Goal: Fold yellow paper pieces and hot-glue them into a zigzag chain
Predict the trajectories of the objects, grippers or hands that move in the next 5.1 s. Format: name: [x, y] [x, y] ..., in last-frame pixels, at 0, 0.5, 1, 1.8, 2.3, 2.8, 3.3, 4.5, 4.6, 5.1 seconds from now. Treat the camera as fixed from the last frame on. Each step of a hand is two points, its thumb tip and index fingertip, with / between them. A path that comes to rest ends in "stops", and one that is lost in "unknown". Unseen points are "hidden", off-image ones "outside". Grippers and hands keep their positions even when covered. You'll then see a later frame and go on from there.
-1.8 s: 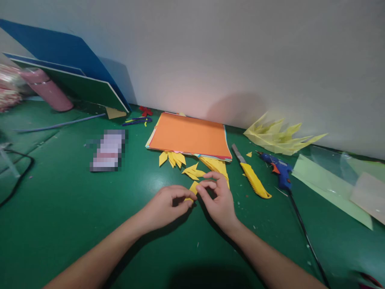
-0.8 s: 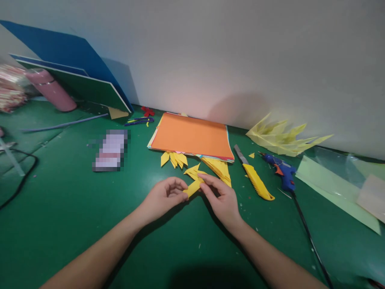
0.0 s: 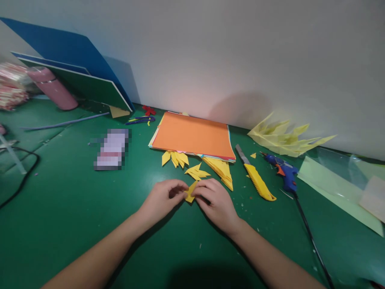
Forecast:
right hand: [195, 192]/[189, 197] [185, 204]/[186, 201] [188, 199]/[188, 203] [190, 198]/[193, 204] [192, 197]/[194, 202] [193, 197]/[193, 201] [191, 200]/[189, 204] [191, 204]/[187, 206] [193, 206]/[195, 214] [197, 191]/[192, 188]

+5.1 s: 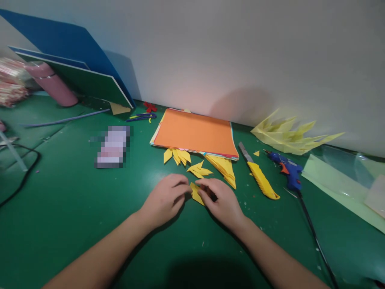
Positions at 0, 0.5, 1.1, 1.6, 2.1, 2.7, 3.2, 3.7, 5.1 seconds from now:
left hand: [185, 190]/[194, 193] [186, 195]/[196, 197] [186, 194]/[196, 197] [187, 194]/[196, 197] [185, 195]/[194, 198] [185, 194]/[194, 198] [186, 197]/[196, 194] stops
right hand: [199, 189]/[193, 185] [198, 186]/[191, 182] [199, 186]/[192, 190] [199, 187]/[192, 190] [201, 190]/[194, 195] [206, 188]/[199, 193] [199, 188]/[196, 186] [201, 190]/[197, 189] [197, 192]/[195, 196]

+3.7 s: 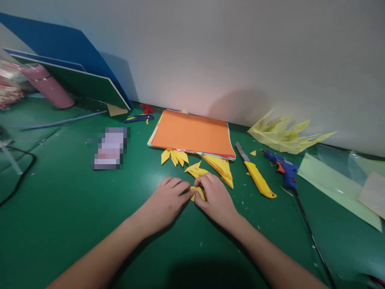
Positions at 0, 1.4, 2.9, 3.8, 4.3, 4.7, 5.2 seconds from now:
small folded yellow paper piece: [197, 193] [195, 201] [195, 201] [195, 201] [194, 201] [196, 200] [194, 195]
left hand: [183, 199]/[194, 195] [184, 198]/[192, 197] [183, 197]/[193, 199] [181, 196]/[192, 200] [180, 195]/[191, 201] [180, 195]/[191, 202] [180, 192]/[186, 202]
right hand: [198, 191]/[195, 189] [194, 193]/[193, 197] [194, 194]/[193, 198] [195, 192]/[193, 199] [196, 193]/[198, 202] [204, 195]/[205, 204] [189, 203]/[191, 196]

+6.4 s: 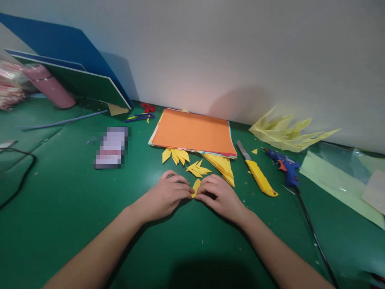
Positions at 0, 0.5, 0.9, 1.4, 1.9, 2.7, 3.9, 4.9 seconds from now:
left hand: [184, 193]/[194, 201] [192, 194]/[192, 190] [192, 195]/[192, 195] [187, 197]/[191, 204] [187, 198]/[196, 203] [190, 205]/[198, 204] [194, 206]/[202, 201] [194, 206]/[203, 201]
right hand: [194, 194]/[198, 199] [197, 191]/[199, 196] [197, 190]/[198, 196] [197, 190]/[198, 196] [200, 189]/[199, 192] [209, 180]/[202, 179] [203, 185]/[199, 177] [200, 188]/[198, 190]

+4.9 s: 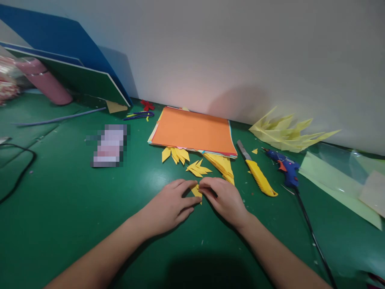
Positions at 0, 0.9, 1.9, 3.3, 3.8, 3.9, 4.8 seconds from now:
left hand: [193, 206]/[203, 201] [193, 206]/[203, 201] [193, 207]/[203, 202] [193, 206]/[203, 202] [190, 200]/[199, 196] [187, 195]/[195, 195] [184, 195]/[196, 197]
right hand: [200, 187]/[197, 190] [202, 185]/[198, 182] [201, 187]/[197, 188] [204, 186]/[202, 187] [193, 206]/[195, 192] [193, 204]/[194, 191] [192, 204]/[194, 199]

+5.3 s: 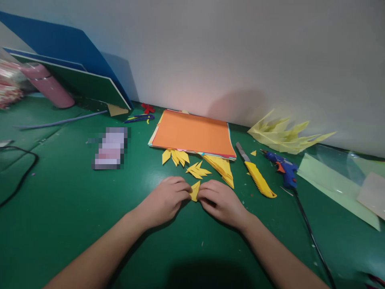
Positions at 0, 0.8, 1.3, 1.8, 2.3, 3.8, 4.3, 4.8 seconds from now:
left hand: [184, 195]/[193, 202] [184, 196]/[194, 202] [185, 195]/[193, 202] [189, 195]/[190, 195] [189, 198]/[191, 203] [192, 197]/[192, 200] stops

